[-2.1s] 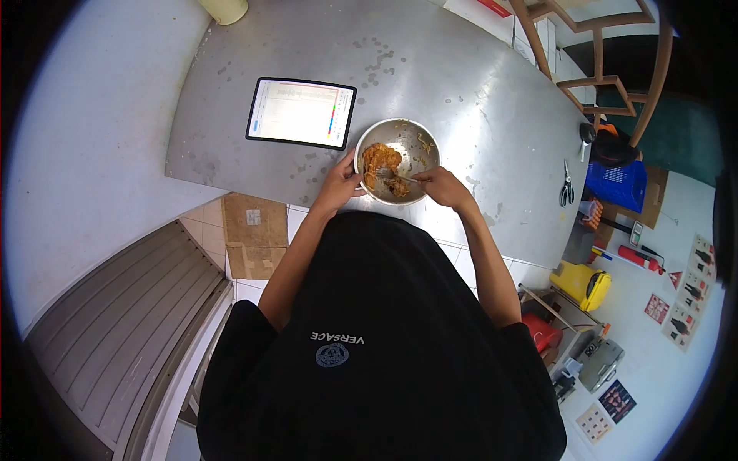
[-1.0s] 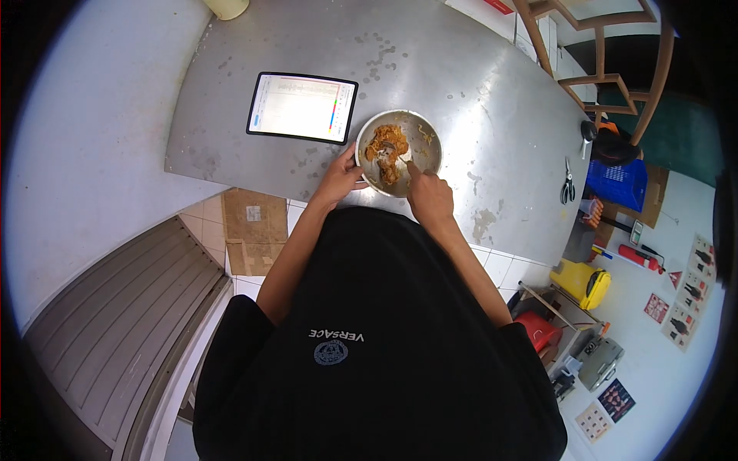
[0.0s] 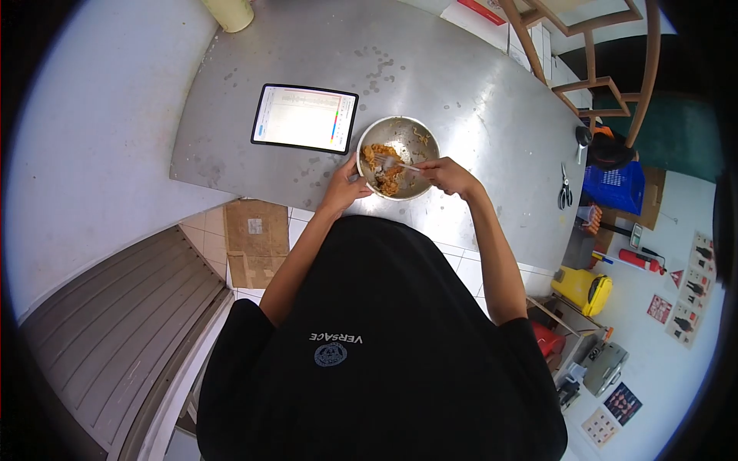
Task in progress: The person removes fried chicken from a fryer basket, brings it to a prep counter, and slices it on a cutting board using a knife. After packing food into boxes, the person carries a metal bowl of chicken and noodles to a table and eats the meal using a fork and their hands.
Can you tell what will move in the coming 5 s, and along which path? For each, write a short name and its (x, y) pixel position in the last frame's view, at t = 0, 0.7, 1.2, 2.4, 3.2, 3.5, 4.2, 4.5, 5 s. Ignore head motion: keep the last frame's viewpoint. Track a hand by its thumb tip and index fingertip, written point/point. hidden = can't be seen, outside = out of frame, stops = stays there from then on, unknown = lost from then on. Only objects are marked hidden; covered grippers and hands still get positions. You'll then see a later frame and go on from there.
metal fork: (406, 166) (422, 158) (414, 149) (414, 162) (411, 168) (418, 159) (417, 153) (423, 169) (426, 181)
large piece of fried chicken: (382, 156) (392, 149) (396, 149) (381, 150) (390, 154) (391, 154) (393, 144) (396, 152) (403, 161)
fried noodles: (387, 182) (384, 171) (385, 169) (386, 174) (383, 175) (384, 176) (380, 168) (378, 165) (378, 161)
right hand: (425, 173)/(415, 168) (446, 175)/(437, 164) (431, 171)/(425, 156) (427, 169)/(419, 162) (426, 182)/(422, 178) (434, 170)/(426, 162) (432, 162)/(428, 157) (434, 175)/(428, 173) (440, 186)/(436, 180)

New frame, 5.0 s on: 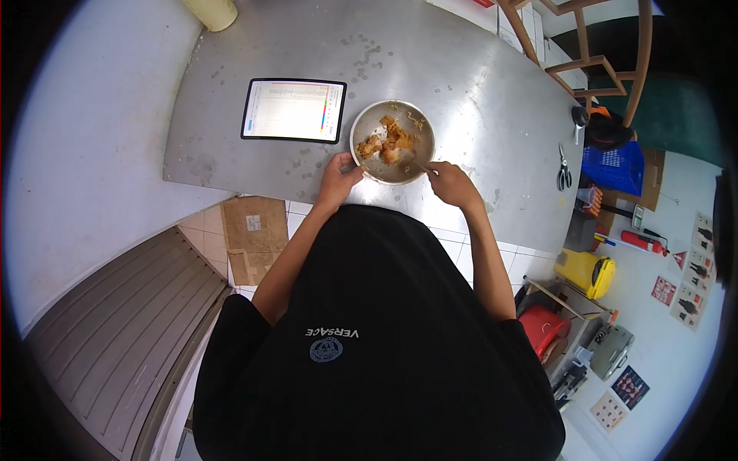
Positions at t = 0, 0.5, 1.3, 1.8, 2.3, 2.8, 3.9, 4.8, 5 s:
round metal bowl: (392, 142) (390, 137) (391, 135) (391, 132) (391, 130) (391, 130) (396, 128) (408, 138) (405, 132)
metal fork: (419, 166) (406, 165) (413, 161) (416, 136) (422, 134) (428, 137) (397, 137) (414, 164) (422, 152)
large piece of fried chicken: (394, 146) (377, 143) (390, 139) (392, 131) (392, 114) (398, 120) (377, 124) (392, 137) (390, 134)
fried noodles: (369, 148) (394, 138) (379, 125) (375, 129) (375, 126) (376, 134) (384, 147) (407, 158) (406, 156)
left hand: (362, 165)/(353, 153) (366, 168)/(356, 156) (363, 163)/(355, 158) (362, 162)/(357, 158) (363, 162)/(359, 159) (364, 162)/(360, 158) (373, 161)/(355, 139) (378, 163)/(364, 132) (378, 162)/(361, 132)
right hand: (434, 170)/(429, 164) (426, 175)/(415, 178) (436, 169)/(431, 164) (443, 164)/(435, 158) (453, 162)/(445, 154) (457, 165)/(451, 155) (404, 139)/(400, 139) (426, 175)/(423, 169) (438, 172)/(433, 166)

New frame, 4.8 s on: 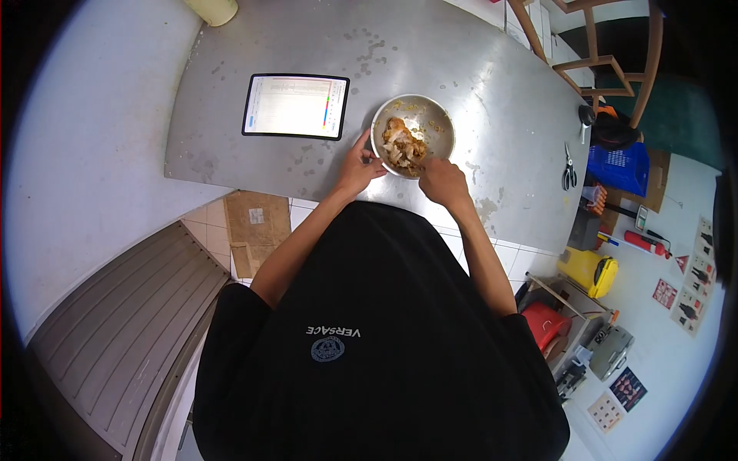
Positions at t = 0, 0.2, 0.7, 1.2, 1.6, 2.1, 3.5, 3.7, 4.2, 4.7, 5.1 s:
metal fork: (419, 163) (427, 151) (422, 159) (415, 165) (414, 172) (437, 125) (432, 135) stops
small morsel of fried chicken: hidden hidden hidden hidden hidden hidden hidden hidden (421, 118) (430, 105) (414, 106)
left hand: (382, 161)/(368, 129) (382, 160)/(365, 129) (381, 158)/(362, 128) (382, 158)/(363, 129) (382, 161)/(364, 131) (384, 161)/(366, 130) (387, 162)/(368, 132) (387, 163)/(369, 133) (388, 164)/(367, 132) (383, 150)/(363, 118) (378, 124)/(370, 101)
right hand: (431, 175)/(427, 168) (443, 172)/(438, 166) (435, 169)/(431, 164) (423, 174)/(419, 168) (431, 173)/(423, 181) (454, 143)/(451, 139) (396, 141)/(407, 129) (394, 144)/(402, 137) (424, 123)/(429, 115) (437, 112)/(438, 106) (418, 109)/(423, 103)

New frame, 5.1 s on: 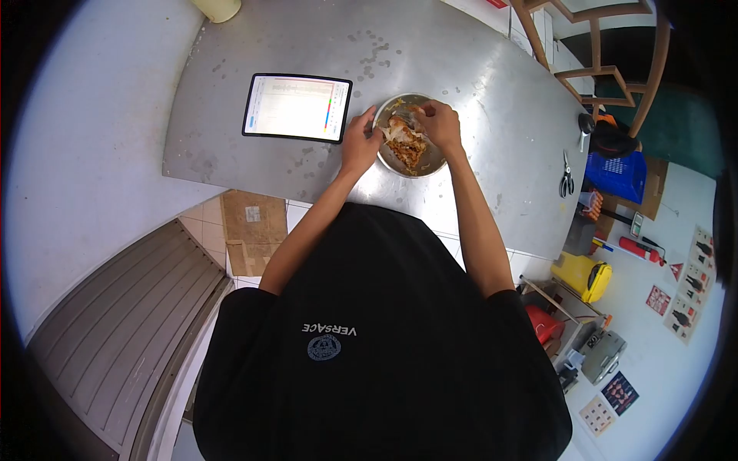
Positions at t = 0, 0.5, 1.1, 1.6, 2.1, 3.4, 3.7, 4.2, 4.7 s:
round metal bowl: (412, 135) (413, 137) (414, 138) (415, 140) (416, 141) (425, 144) (425, 144) (425, 144) hidden
small morsel of fried chicken: (416, 112) (415, 112) (411, 144) (426, 122) (407, 113) (506, 161) (581, 289) outside hidden
left hand: (380, 129)/(373, 106) (378, 136)/(378, 114) (378, 138)/(377, 115) (380, 141)/(377, 117) (383, 149)/(381, 122) (372, 156)/(370, 149) (402, 230)/(397, 226) (464, 269)/(459, 266) (466, 324)/(464, 319)
right hand: (420, 115)/(425, 109) (419, 116)/(421, 113) (414, 155)/(410, 146) (431, 119)/(437, 114) (409, 111)/(415, 110) (520, 176)/(523, 172) (581, 301)/(583, 297) outside outside

